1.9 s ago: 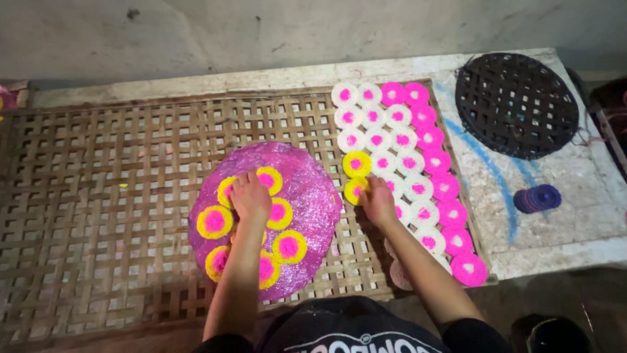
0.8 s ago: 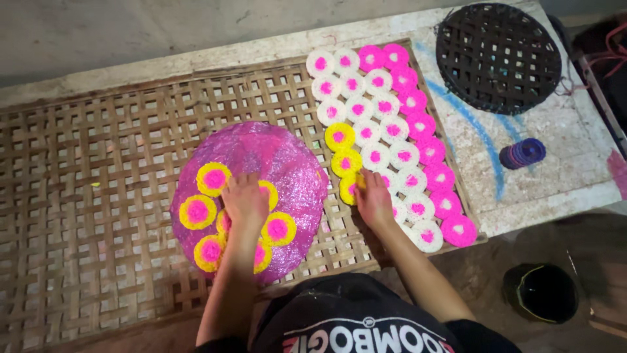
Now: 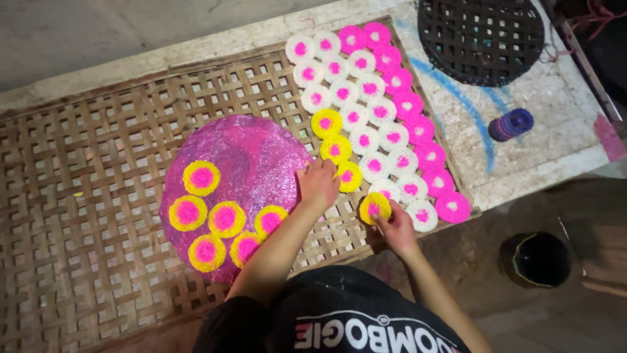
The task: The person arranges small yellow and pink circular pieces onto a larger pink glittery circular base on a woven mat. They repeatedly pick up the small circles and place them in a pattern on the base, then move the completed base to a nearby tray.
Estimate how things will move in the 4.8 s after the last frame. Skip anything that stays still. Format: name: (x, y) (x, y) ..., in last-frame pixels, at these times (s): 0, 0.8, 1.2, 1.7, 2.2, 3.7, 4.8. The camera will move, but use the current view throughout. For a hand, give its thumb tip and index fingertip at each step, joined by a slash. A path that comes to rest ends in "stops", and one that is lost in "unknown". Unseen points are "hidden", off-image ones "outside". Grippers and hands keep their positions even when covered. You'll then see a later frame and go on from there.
yellow disc with pink center: (374, 209) (358, 199) (364, 196) stops
yellow disc with pink center: (271, 222) (282, 223) (362, 234) (365, 225) stops
yellow disc with pink center: (201, 177) (201, 177) (201, 177) (201, 177) (201, 177) (290, 84) (300, 72)
yellow disc with pink center: (226, 219) (226, 219) (226, 219) (226, 219) (226, 219) (226, 219) (302, 102)
left hand: (339, 180)/(332, 169) (282, 219)/(276, 210) (354, 238)/(353, 221) (345, 224)/(343, 206) (213, 173)/(196, 165) (287, 109)/(278, 94) (294, 191)/(283, 170)
right hand: (374, 216)/(377, 203) (368, 204)/(374, 183) (366, 237)/(364, 223) (366, 226)/(375, 203) (268, 203)/(263, 189) (290, 79)/(283, 72) (305, 101)/(300, 90)

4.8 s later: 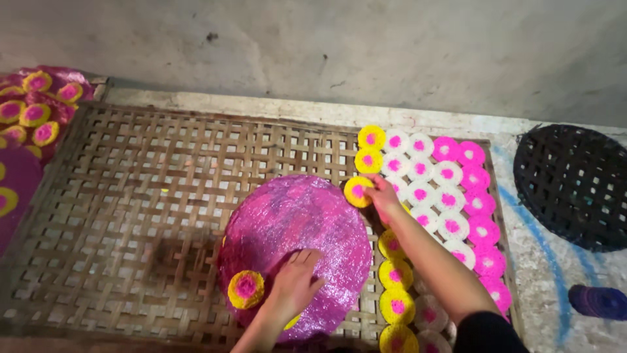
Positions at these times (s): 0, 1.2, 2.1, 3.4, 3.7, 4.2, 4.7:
pink glittery round sheet: (296, 255) (296, 255) (296, 255) (213, 235) (202, 234) (453, 185) (488, 230)
yellow disc with pink center: (290, 320) (355, 276) (360, 208) stops
yellow disc with pink center: (246, 288) (246, 288) (208, 287) (361, 238) stops
left hand: (323, 279)/(320, 254) (253, 202)/(252, 193) (209, 282)/(206, 259) (252, 266)/(260, 242) (237, 256)/(245, 234) (312, 244)/(312, 216) (274, 195)/(271, 188)
right hand: (362, 189)/(361, 178) (365, 278)/(368, 264) (366, 211)/(372, 196) (371, 191)/(376, 185) (367, 185)/(378, 178) (499, 221)/(498, 216) (438, 241)/(453, 235)

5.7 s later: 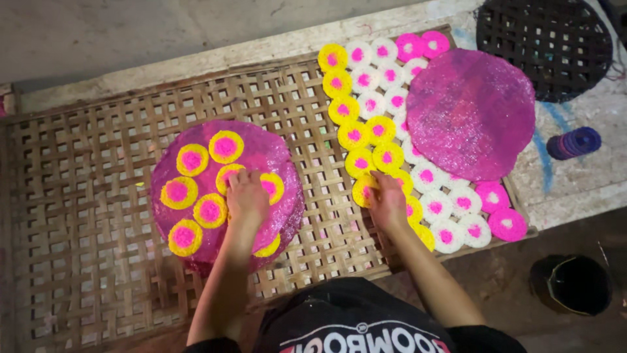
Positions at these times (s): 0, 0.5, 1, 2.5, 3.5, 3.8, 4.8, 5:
yellow disc with pink center: (269, 187) (346, 222) (376, 213) (385, 216) stops
yellow disc with pink center: (226, 147) (226, 147) (227, 139) (396, 246) stops
yellow disc with pink center: (231, 178) (231, 178) (231, 178) (231, 178) (309, 67) (308, 65) (316, 62) (316, 62)
yellow disc with pink center: (192, 160) (192, 160) (192, 160) (192, 160) (192, 160) (203, 153) (313, 85) (323, 86)
left hand: (262, 192)/(257, 176) (314, 201)/(310, 183) (228, 136)/(217, 125) (231, 199)/(214, 186) (192, 161)/(182, 158) (203, 152)/(194, 149) (184, 186)/(166, 185) (183, 192)/(160, 191)
right hand: (370, 191)/(373, 173) (353, 214)/(341, 208) (375, 212)/(380, 195) (305, 228)/(300, 211) (312, 64)/(310, 51) (310, 59)/(307, 41) (306, 91)/(303, 65) (264, 130)/(257, 109)

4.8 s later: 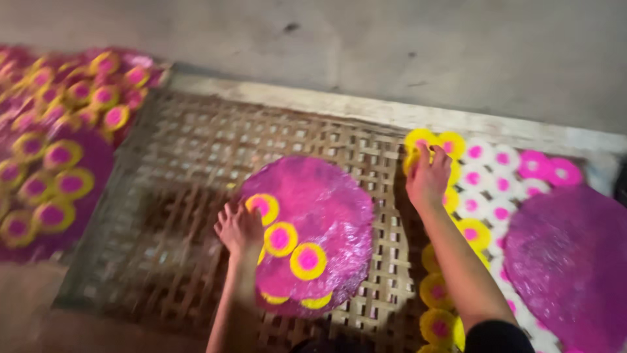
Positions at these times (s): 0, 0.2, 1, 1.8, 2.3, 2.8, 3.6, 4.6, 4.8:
yellow disc with pink center: (262, 209) (261, 209) (417, 196) (419, 185) stops
yellow disc with pink center: (280, 239) (280, 239) (280, 239) (288, 239) (409, 223) (420, 222) (416, 210) stops
yellow disc with pink center: (308, 261) (308, 261) (308, 261) (308, 261) (308, 261) (308, 261) (405, 254) (412, 237) (412, 237)
yellow disc with pink center: (260, 255) (260, 255) (260, 255) (260, 255) (260, 255) (260, 255) (260, 255) (332, 279) (381, 288)
left hand: (262, 210)/(249, 202) (258, 212)/(241, 203) (409, 193)/(410, 183) (286, 246)/(282, 233) (404, 217)/(406, 207) (358, 231)/(356, 212) (396, 253)/(401, 240) (327, 306)/(320, 283) (375, 287)/(375, 268)
right hand: (408, 170)/(417, 148) (354, 192)/(357, 173) (427, 199)/(434, 184) (352, 233)/(352, 219) (414, 225)/(417, 210) (424, 235)/(434, 220) (410, 259)/(414, 244) (344, 274)/(328, 270) (387, 295)/(384, 275)

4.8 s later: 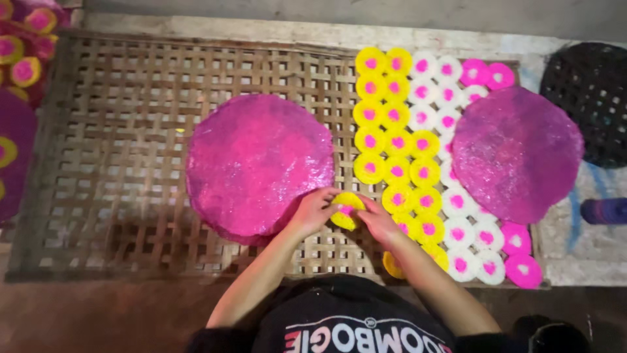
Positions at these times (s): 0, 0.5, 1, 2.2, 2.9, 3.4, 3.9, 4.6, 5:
pink glittery round sheet: (261, 167) (261, 167) (290, 154) (580, 118) (616, 81) (572, 93) stops
yellow disc with pink center: (346, 210) (365, 198) (362, 188) stops
yellow disc with pink center: hidden hidden hidden (329, 145) (329, 145) (310, 139) (343, 212) (358, 217) (358, 217)
yellow disc with pink center: hidden hidden hidden (298, 178) (298, 178) (298, 178) (298, 178) (293, 173) (342, 217)
left hand: (341, 204)/(339, 188) (355, 197)/(348, 180) (309, 202)/(304, 188) (352, 190)/(347, 177) (335, 197)/(332, 180) (305, 143)/(295, 134) (342, 206)/(342, 189) (289, 179)/(283, 160) (334, 223)/(331, 198)
right hand: (352, 209)/(347, 195) (374, 195)/(379, 177) (364, 129)/(367, 129) outside (599, 108)/(623, 108) (354, 179)/(353, 166) (359, 205)/(354, 197) (369, 213)/(379, 196) (354, 212)/(339, 205)

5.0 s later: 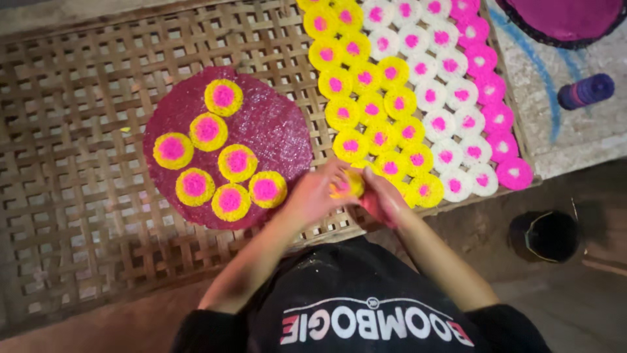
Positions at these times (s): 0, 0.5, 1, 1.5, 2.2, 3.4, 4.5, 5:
yellow disc with pink center: (351, 145) (351, 145) (357, 158) hidden hidden hidden hidden hidden
yellow disc with pink center: (348, 184) (370, 208) (378, 210) stops
yellow disc with pink center: (223, 96) (223, 96) (223, 96) (299, 63) (298, 12) (304, 14) stops
yellow disc with pink center: (208, 131) (208, 131) (208, 131) (208, 131) (235, 137) (311, 43) stops
yellow disc with pink center: (172, 150) (172, 150) (172, 150) (172, 150) (172, 150) (200, 144) (313, 70) (314, 69)
yellow disc with pink center: (237, 163) (237, 163) (237, 163) (237, 163) (237, 163) (237, 163) (263, 167) (314, 113)
left hand: (348, 192)/(340, 168) (360, 210)/(359, 195) (240, 103)/(218, 90) (277, 90)/(265, 74) (230, 126)/(221, 121) (205, 127)/(188, 125) (257, 164)/(244, 155) (305, 141)/(295, 125)
right hand: (363, 177)/(346, 173) (374, 210)/(380, 188) (364, 162)/(364, 144) (305, 52)/(301, 44) (295, 17)/(297, 2) (288, 63)/(287, 41) (316, 70)/(316, 46) (317, 107)/(312, 98)

